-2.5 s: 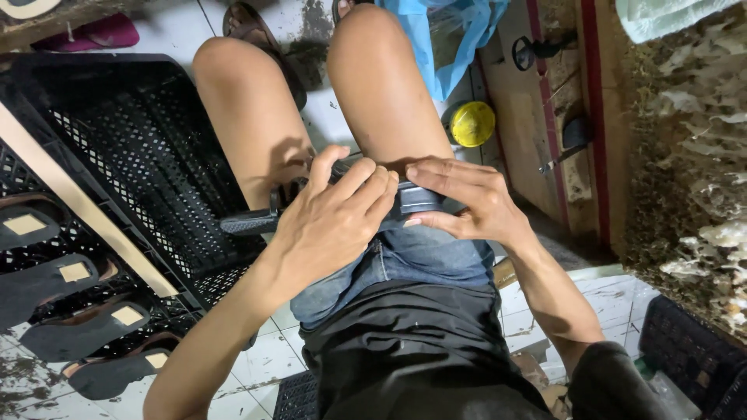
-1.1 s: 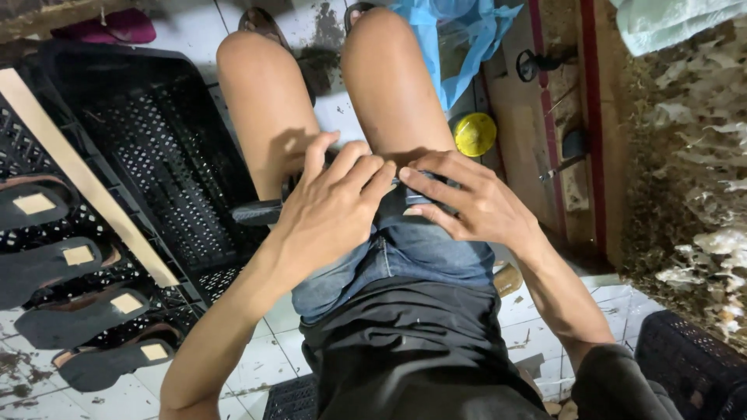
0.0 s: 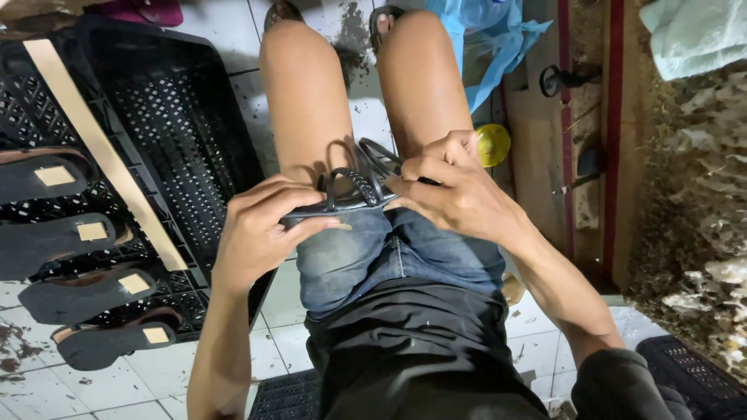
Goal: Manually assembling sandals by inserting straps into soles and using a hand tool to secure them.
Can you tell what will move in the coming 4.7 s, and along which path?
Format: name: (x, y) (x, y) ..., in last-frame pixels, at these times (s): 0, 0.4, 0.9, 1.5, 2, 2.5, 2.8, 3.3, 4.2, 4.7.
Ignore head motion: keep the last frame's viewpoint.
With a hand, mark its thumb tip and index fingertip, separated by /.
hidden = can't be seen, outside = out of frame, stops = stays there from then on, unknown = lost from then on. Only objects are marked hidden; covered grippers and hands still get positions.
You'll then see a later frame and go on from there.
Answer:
black strappy block-heel sandal: (356, 196) (366, 187) (386, 225) (388, 197) (386, 204) (386, 208) (389, 204) (391, 201) (385, 209) (390, 213)
cobbler's hammer: hidden hidden hidden (465, 21) (485, 193) (473, 191) (483, 188) (481, 193) (471, 209) (477, 214)
left hand: (337, 214)/(324, 200) (279, 192)/(306, 185) (371, 229)/(388, 162) (381, 178)/(393, 113) (382, 208)/(394, 122) (386, 210)/(399, 129) (389, 212)/(398, 134) (385, 224)/(378, 111) (389, 246)/(386, 123) (397, 242)/(386, 122)
right hand: (394, 197)/(390, 189) (424, 200)/(427, 192) (383, 100)/(377, 82) (402, 36)/outside (443, 206)/(447, 186) (429, 210)/(431, 188) (441, 203)/(442, 184) (443, 203)/(441, 185) (432, 220)/(434, 203) (437, 224)/(440, 209)

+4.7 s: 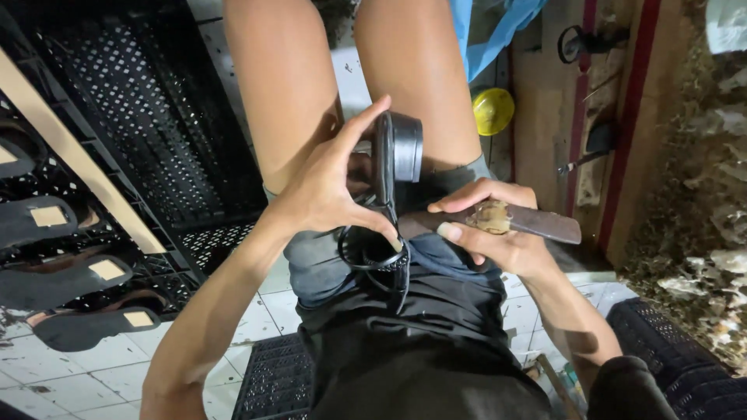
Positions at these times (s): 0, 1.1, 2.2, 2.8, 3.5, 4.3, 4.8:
black strappy block-heel sandal: (389, 210) (387, 222) (388, 213) (394, 210) (395, 205) (391, 213) (382, 194)
cobbler's hammer: (490, 218) (484, 249) (492, 252) (499, 265) (491, 275) (506, 277) (504, 263)
left hand: (396, 243)/(385, 102) (394, 274)/(370, 126) (402, 280)/(360, 132) (405, 275)/(370, 127) (409, 269)/(369, 122) (411, 291)/(353, 149) (407, 275)/(340, 131)
right hand: (444, 227)/(447, 210) (443, 257)/(443, 243) (452, 263)/(452, 245) (457, 272)/(460, 253) (443, 280)/(450, 262) (467, 278)/(470, 263) (461, 261)/(462, 246)

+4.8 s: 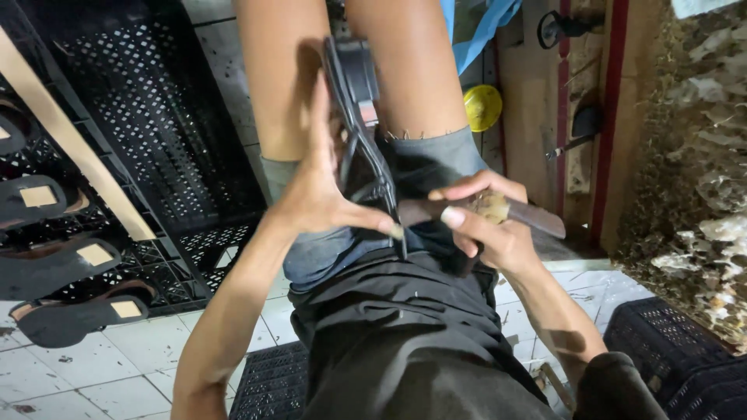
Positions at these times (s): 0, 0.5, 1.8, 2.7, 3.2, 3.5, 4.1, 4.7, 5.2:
black strappy block-heel sandal: (366, 146) (361, 123) (356, 134) (367, 120) (362, 176) (362, 165) (369, 182) (397, 204) (396, 209)
cobbler's hammer: (488, 210) (437, 225) (487, 211) (446, 214) (500, 209) (500, 152) (541, 162) (672, 228) (629, 229)
left hand: (394, 230)/(324, 81) (386, 214)/(315, 97) (392, 223)/(359, 153) (349, 185)/(357, 144) (367, 161)/(334, 73) (365, 105)/(359, 62) (389, 160)/(378, 106) (419, 231)/(400, 174) (420, 232)/(412, 131)
right hand: (446, 211)/(447, 197) (385, 251)/(405, 195) (432, 224)/(435, 198) (399, 224)/(413, 194) (452, 227)/(447, 187) (434, 143)/(441, 121) (460, 162)/(474, 132) (541, 238)/(565, 201) (520, 241)/(534, 200)

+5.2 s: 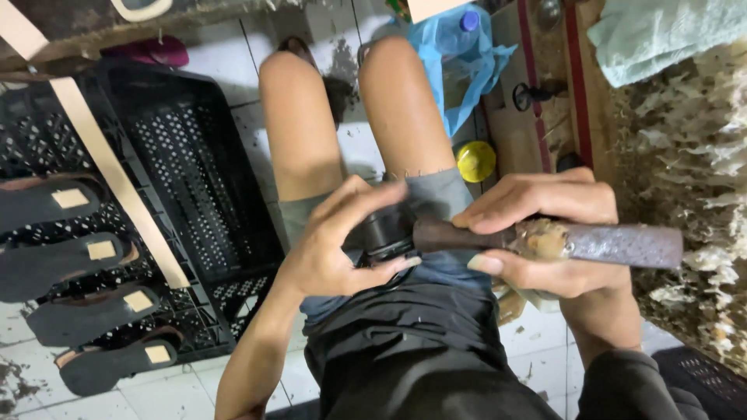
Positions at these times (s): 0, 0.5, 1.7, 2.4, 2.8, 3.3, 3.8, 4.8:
black strappy block-heel sandal: (385, 239) (384, 237) (373, 222) (372, 213) (372, 211) (368, 210) (372, 214) (374, 229)
cobbler's hammer: (543, 240) (578, 248) (453, 156) (434, 150) (433, 163) (429, 180) (435, 195) (435, 219)
left hand: (407, 257)/(393, 181) (413, 248)/(378, 203) (348, 120)/(374, 140) (344, 105)/(380, 129) (338, 106)/(375, 127) (334, 111)/(373, 128) (332, 111)/(372, 128) (385, 209)/(364, 140)
right hand: (472, 255)/(477, 224) (485, 268)/(486, 244) (408, 146)/(403, 148) (398, 141)/(392, 141) (395, 156)/(393, 153) (397, 173)/(394, 168) (402, 185)/(397, 181) (407, 212)/(402, 203)

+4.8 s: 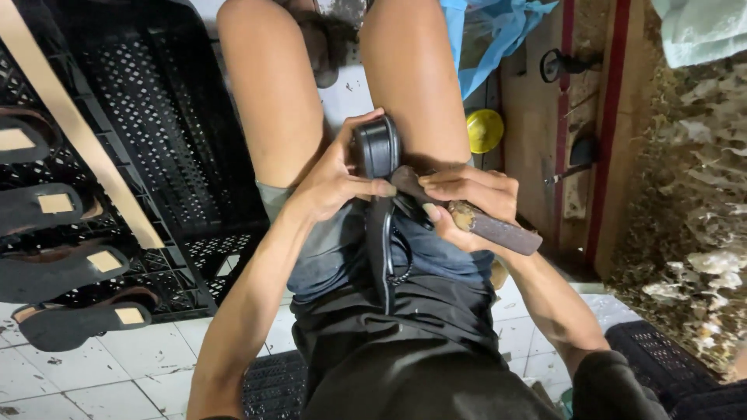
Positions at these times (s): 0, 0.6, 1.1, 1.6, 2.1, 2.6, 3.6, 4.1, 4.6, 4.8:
black strappy block-heel sandal: (383, 212) (391, 214) (389, 212) (392, 212) (389, 208) (392, 199) (395, 213) stops
cobbler's hammer: (462, 215) (479, 197) (473, 206) (480, 209) (470, 210) (471, 183) (480, 224) (478, 214) (482, 219) (478, 213)
left hand: (398, 191)/(381, 106) (404, 189)/(381, 107) (398, 193)/(377, 106) (401, 199)/(382, 111) (401, 191)/(384, 109) (402, 188)/(380, 99) (402, 207)/(382, 112) (402, 211)/(382, 110) (401, 219)/(381, 109) (403, 212)/(384, 106)
right hand: (430, 204)/(424, 192) (440, 191)/(439, 177) (436, 199)/(432, 185) (446, 206)/(442, 189) (435, 202)/(426, 192) (438, 171)/(433, 159) (443, 213)/(443, 201) (440, 207)/(441, 195) (445, 214)/(441, 202) (444, 205)/(441, 195)

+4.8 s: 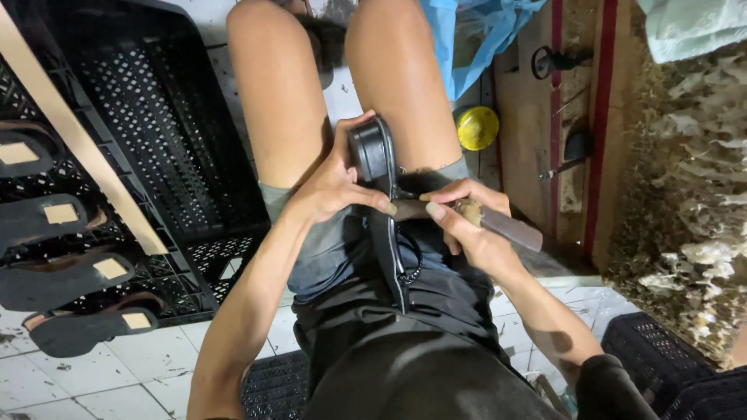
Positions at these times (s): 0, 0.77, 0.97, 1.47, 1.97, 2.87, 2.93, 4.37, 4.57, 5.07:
black strappy block-heel sandal: (386, 213) (389, 213) (389, 210) (393, 210) (393, 190) (398, 193) (398, 194) (383, 169) stops
cobbler's hammer: (467, 212) (471, 210) (472, 211) (478, 218) (478, 218) (478, 240) (477, 242) (476, 240) (476, 246) (477, 249)
left hand: (396, 213)/(374, 111) (397, 204)/(373, 110) (398, 199)/(373, 112) (395, 244)/(355, 121) (395, 224)/(350, 89) (396, 254)/(358, 146) (396, 256)/(359, 145) (389, 250)/(397, 190) (393, 251)/(393, 193) (398, 240)/(391, 185)
right hand: (433, 206)/(431, 196) (439, 201)/(435, 192) (441, 202)/(438, 194) (443, 213)/(441, 202) (435, 203)/(436, 185) (437, 245)/(438, 231) stops

